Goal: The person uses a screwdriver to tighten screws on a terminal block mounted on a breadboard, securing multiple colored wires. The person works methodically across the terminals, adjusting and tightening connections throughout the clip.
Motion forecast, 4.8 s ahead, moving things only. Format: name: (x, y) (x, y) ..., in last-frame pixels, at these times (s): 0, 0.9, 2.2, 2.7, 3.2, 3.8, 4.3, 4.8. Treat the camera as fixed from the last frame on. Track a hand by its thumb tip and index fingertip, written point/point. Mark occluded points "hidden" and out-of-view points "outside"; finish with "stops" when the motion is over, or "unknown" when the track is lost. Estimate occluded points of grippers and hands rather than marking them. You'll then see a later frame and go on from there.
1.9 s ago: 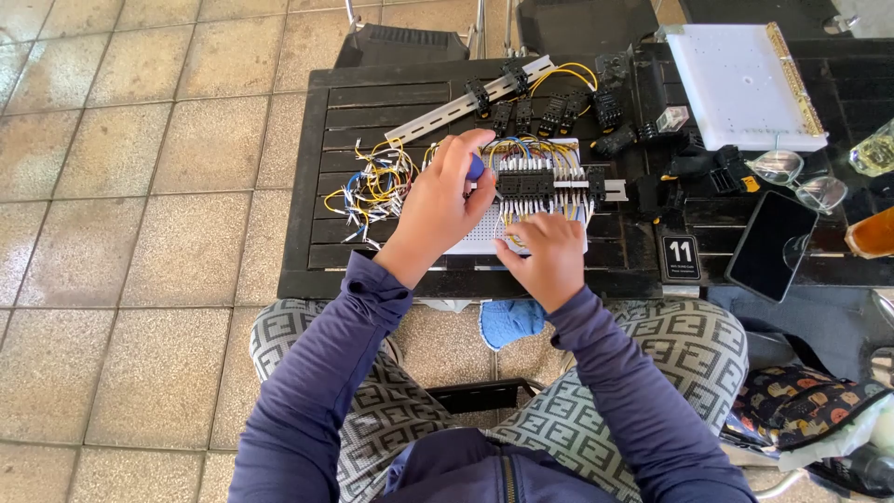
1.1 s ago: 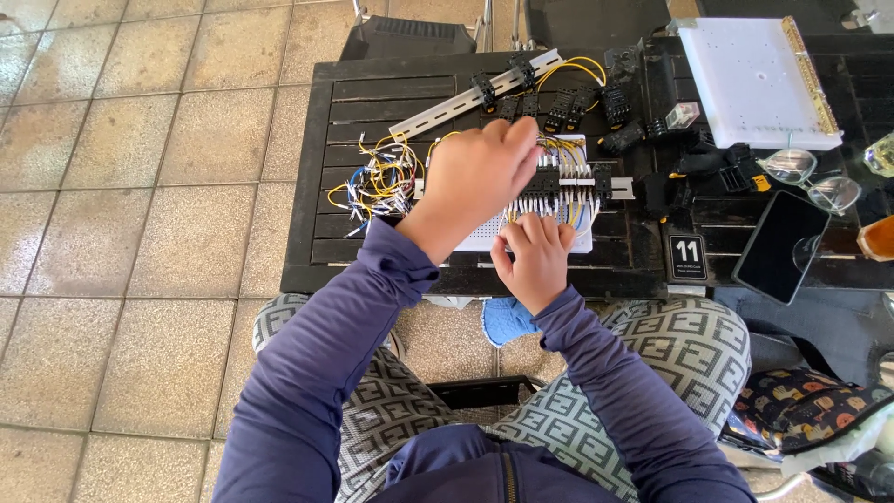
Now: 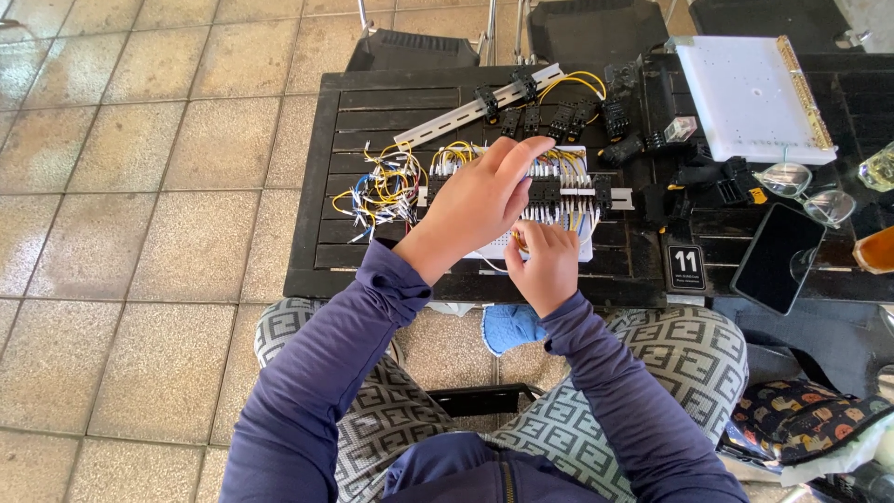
blue and orange screwdriver: (525, 173) (461, 192) (542, 156) (523, 165) (501, 175) (511, 184) hidden hidden
left hand: (524, 179)/(546, 140) (472, 197)/(463, 162) (540, 160)/(518, 159) (517, 181)/(538, 118) (502, 187)/(511, 146) (514, 190)/(534, 155) (535, 180)/(518, 168) (542, 178)/(524, 167)
right hand: (518, 238)/(517, 232) (531, 270)/(554, 283) (514, 234)/(519, 235) (514, 254)/(518, 256) (514, 249)/(520, 256) (521, 235)/(516, 233) (522, 235)/(518, 236) (522, 235)/(522, 238)

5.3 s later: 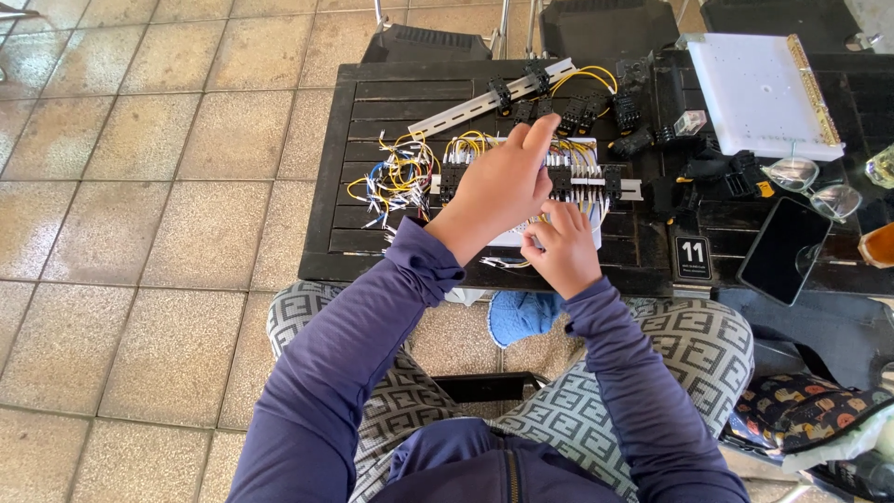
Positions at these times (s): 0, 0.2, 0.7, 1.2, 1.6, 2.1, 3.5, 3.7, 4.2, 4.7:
blue and orange screwdriver: hidden (534, 166) (525, 151) (531, 147) (536, 143) (542, 139) hidden (546, 163) (545, 148) (554, 155)
left hand: (540, 171)/(553, 116) (537, 166)/(549, 120) (537, 153)/(541, 118) (567, 149)/(567, 128) (562, 141)/(543, 124) (551, 143)/(552, 100) (547, 169)/(574, 115) (545, 168)/(562, 123) (555, 156)/(564, 113) (554, 159)/(582, 125)
right hand: (538, 236)/(536, 236) (535, 232)/(531, 234) (526, 226)/(520, 217) (533, 216)/(537, 218) (535, 215)/(538, 221) (523, 234)/(534, 242) (522, 237)/(534, 247) (534, 228)/(546, 240) (530, 226)/(536, 225) (531, 225)/(537, 224)

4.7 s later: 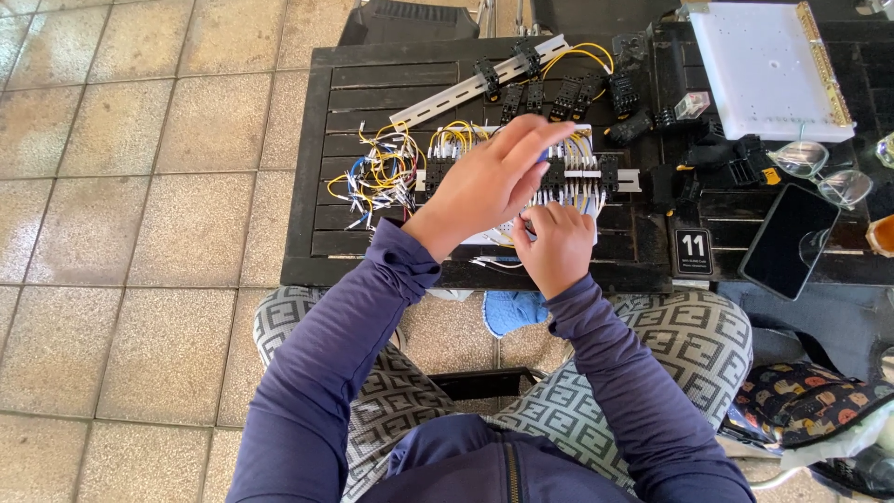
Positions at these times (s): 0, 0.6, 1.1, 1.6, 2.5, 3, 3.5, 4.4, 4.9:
blue and orange screwdriver: (542, 158) (529, 152) (519, 147) hidden hidden (496, 161) (522, 144) hidden hidden
left hand: (542, 161)/(572, 124) (547, 167)/(577, 129) (518, 160)/(536, 119) (527, 167)/(560, 132) (563, 155)/(578, 85) (501, 158)/(487, 112) (534, 147)/(539, 109) (575, 146)/(563, 115) (562, 153)/(571, 112)
right hand: (522, 221)/(528, 221) (527, 226)/(536, 240) (528, 224)/(555, 252) (537, 212)/(543, 221) (539, 225)/(541, 229) (540, 234)/(543, 222) (532, 209)/(536, 207) (543, 214)/(543, 224) (541, 227)/(543, 236)

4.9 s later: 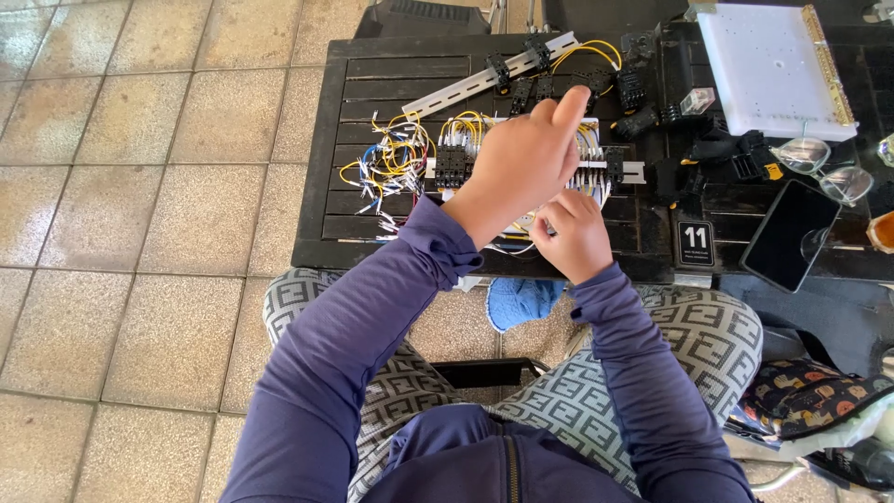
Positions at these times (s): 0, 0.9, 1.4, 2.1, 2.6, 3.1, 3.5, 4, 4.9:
blue and orange screwdriver: hidden (566, 124) hidden hidden hidden (565, 123) (578, 126) (535, 119) (576, 124)
left hand: (569, 138)/(579, 98) (564, 133)/(582, 102) (567, 138)/(595, 117) (583, 146)/(575, 121) (573, 133)/(583, 70) (584, 128)/(561, 112) (590, 135)/(585, 101) (539, 130)/(541, 84) (569, 129)/(605, 91)
right hand: (547, 215)/(549, 223) (552, 198)/(553, 203) (553, 200)/(559, 206) (553, 205)/(560, 208) (553, 201)/(555, 207) (553, 200)/(556, 210) (550, 207)/(556, 219) (548, 202)/(566, 223) (554, 200)/(556, 198)

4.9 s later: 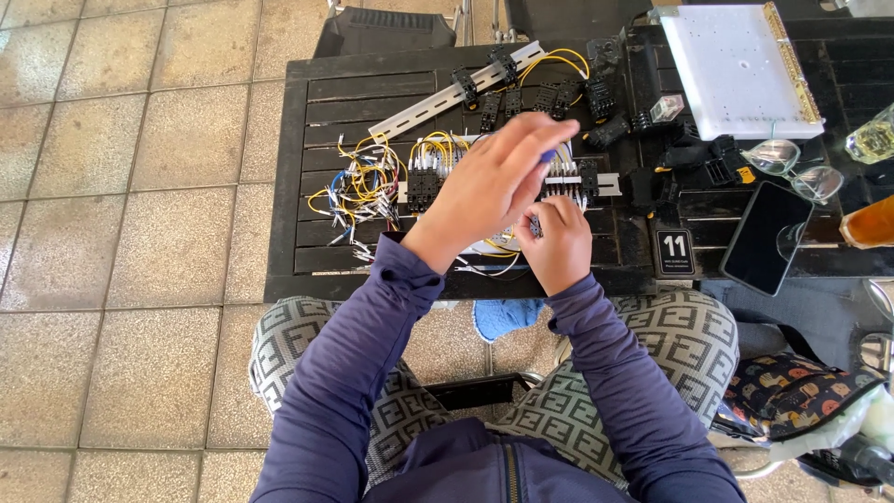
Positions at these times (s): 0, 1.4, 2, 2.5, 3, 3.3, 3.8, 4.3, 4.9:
blue and orange screwdriver: (546, 156) (519, 138) (550, 165) (556, 174) (570, 149) (542, 170) (543, 155) (548, 148) (547, 140)
left hand: (540, 161)/(574, 123) (532, 147)/(532, 93) (537, 170)/(580, 123) (567, 169)/(551, 156) (575, 156)/(550, 145) (546, 174)/(572, 116) (558, 159)/(561, 112) (546, 155)/(577, 106) (543, 154)/(573, 103)
right hand: (531, 218)/(533, 218) (532, 238)/(534, 242) (536, 222)/(540, 222) (541, 225)/(543, 228) (537, 225)/(540, 227) (540, 235)/(542, 238) (540, 220)/(544, 221) stops

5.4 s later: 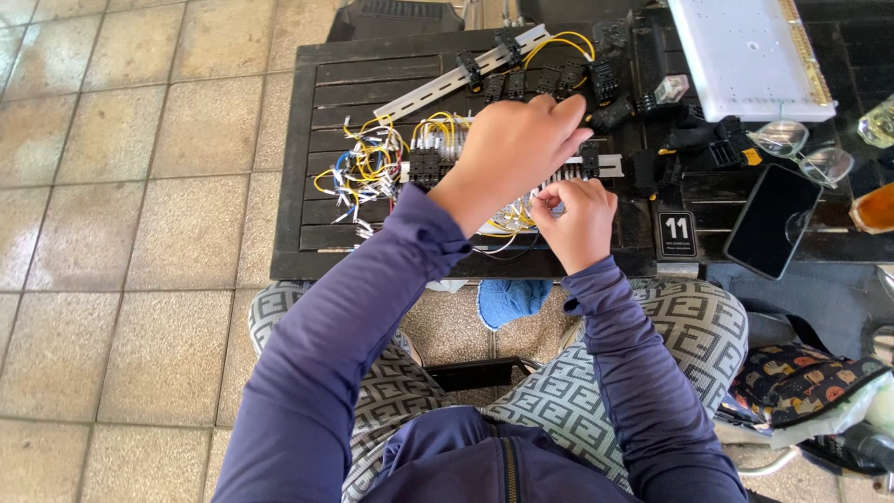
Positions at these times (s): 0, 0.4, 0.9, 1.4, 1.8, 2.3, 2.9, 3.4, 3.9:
blue and orange screwdriver: (546, 115) (551, 117) (556, 121) (561, 138) (563, 124) (566, 105) (285, 207) (287, 198) (365, 207)
left hand: (585, 130)/(557, 125) (560, 132)/(574, 93) (559, 130)/(572, 87) (556, 148)/(582, 106) (579, 127)/(575, 110) (568, 113)/(590, 63) (257, 225)/(243, 224) (259, 210)/(247, 204) (342, 213)/(318, 198)
right hand: (541, 203)/(546, 205) (544, 209)/(548, 213) (540, 198)/(551, 202) (548, 192)/(555, 201) (547, 194)/(556, 201) (546, 200)/(551, 202) (434, 182)/(440, 184) (380, 196)/(386, 186) (519, 210)/(516, 199)

